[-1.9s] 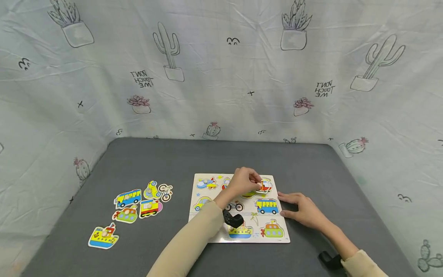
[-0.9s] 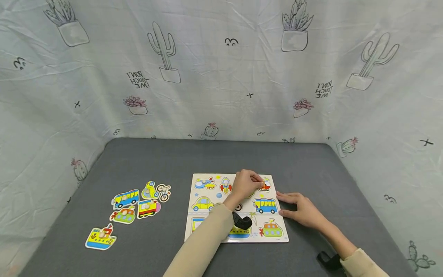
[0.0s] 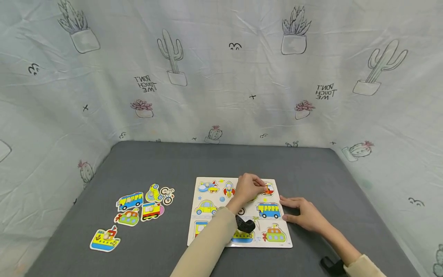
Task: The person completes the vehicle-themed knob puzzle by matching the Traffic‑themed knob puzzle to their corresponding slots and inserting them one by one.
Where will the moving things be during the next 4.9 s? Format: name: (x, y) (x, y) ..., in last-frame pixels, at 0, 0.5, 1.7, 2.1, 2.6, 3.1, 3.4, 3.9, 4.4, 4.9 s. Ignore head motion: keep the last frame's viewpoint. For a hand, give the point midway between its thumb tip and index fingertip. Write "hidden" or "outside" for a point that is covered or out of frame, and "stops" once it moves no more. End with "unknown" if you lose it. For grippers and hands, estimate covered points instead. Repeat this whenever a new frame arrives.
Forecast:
left hand: (265, 188) (265, 189) (265, 189) (265, 189) (253, 183) (197, 179) (155, 180) (147, 187) stops

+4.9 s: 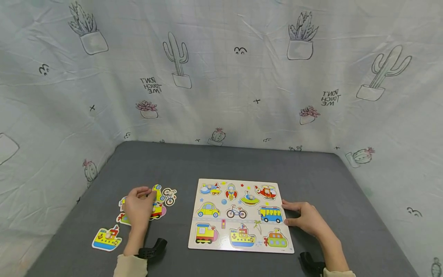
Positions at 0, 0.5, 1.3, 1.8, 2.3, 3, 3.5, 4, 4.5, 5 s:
yellow car puzzle piece: (156, 194) (157, 194) (157, 194) (157, 191) (156, 188) (170, 186) (183, 191) (197, 201) (207, 209) (208, 210)
left hand: (147, 191) (151, 193) (150, 193) (148, 192) (147, 187) (163, 187) (176, 192) (191, 200) (200, 208) (206, 208)

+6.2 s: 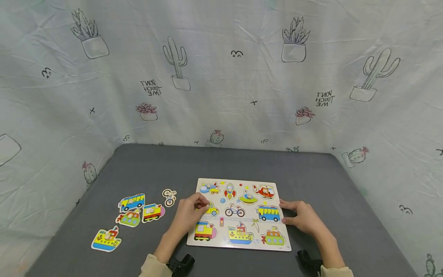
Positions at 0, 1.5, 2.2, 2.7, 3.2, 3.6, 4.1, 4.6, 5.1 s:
left hand: (206, 208) (206, 207) (206, 206) (206, 206) (206, 206) (178, 193) (168, 196) stops

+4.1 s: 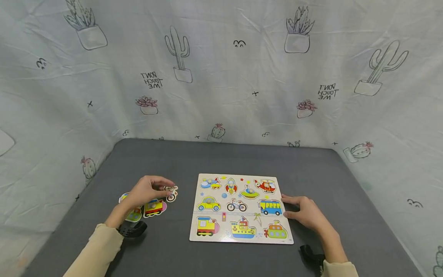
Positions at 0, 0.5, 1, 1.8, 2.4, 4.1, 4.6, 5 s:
bicycle puzzle piece: (171, 193) (171, 194) (171, 193) (171, 193) (172, 188) (217, 193) (230, 199) (236, 203)
left hand: (169, 191) (169, 191) (170, 192) (169, 192) (167, 188) (212, 194) (226, 200) (233, 204)

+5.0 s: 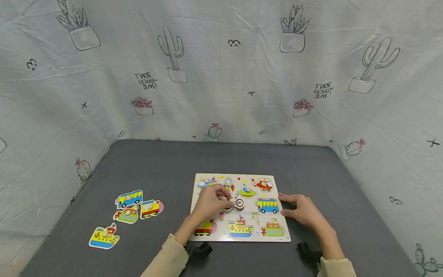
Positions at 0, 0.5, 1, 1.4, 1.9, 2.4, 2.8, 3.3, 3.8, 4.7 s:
left hand: (230, 203) (232, 204) (232, 204) (231, 205) (232, 205) (232, 204) (233, 204) (233, 204) (233, 204) (121, 195)

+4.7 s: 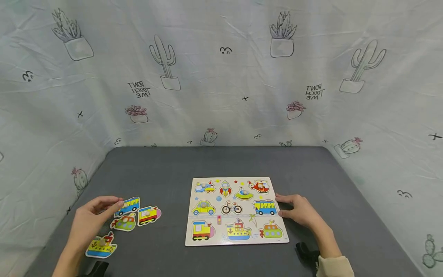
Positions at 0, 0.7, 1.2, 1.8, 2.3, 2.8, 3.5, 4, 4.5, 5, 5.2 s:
blue bus puzzle piece: (127, 206) (127, 206) (127, 207) (126, 204) (118, 200) (118, 200) (119, 200) (121, 200) (131, 195) (183, 195) (198, 195)
left hand: (118, 203) (120, 208) (123, 205) (120, 205) (111, 202) (110, 202) (112, 202) (113, 203) (124, 197) (177, 196) (193, 197)

